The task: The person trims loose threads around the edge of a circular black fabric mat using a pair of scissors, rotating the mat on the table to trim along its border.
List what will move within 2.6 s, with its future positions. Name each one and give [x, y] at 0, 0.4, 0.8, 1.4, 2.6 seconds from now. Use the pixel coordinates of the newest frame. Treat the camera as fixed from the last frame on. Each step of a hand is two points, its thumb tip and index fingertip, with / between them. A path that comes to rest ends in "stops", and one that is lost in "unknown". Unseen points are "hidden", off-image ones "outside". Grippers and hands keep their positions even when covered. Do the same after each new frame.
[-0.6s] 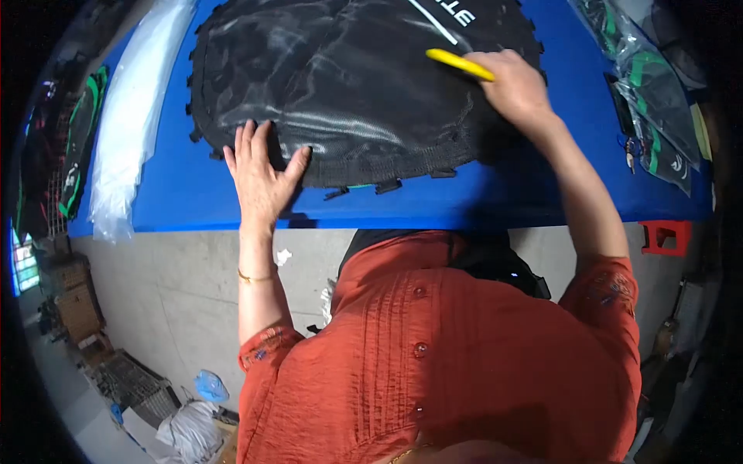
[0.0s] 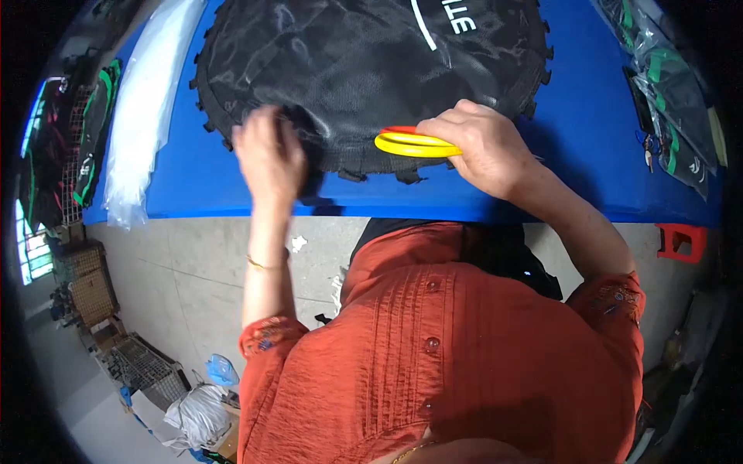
scissors with yellow and red handles: [418, 142] [447, 61] [443, 30] [441, 53] [473, 94]
left hand: [283, 124]/[277, 107] [450, 164]/[441, 126] [438, 163]/[437, 131] [472, 153]/[463, 116] [461, 154]/[459, 122]
right hand: [448, 150]/[428, 131] [466, 66]/[453, 55] [449, 37]/[446, 27] [449, 62]/[448, 52] [478, 104]/[477, 90]

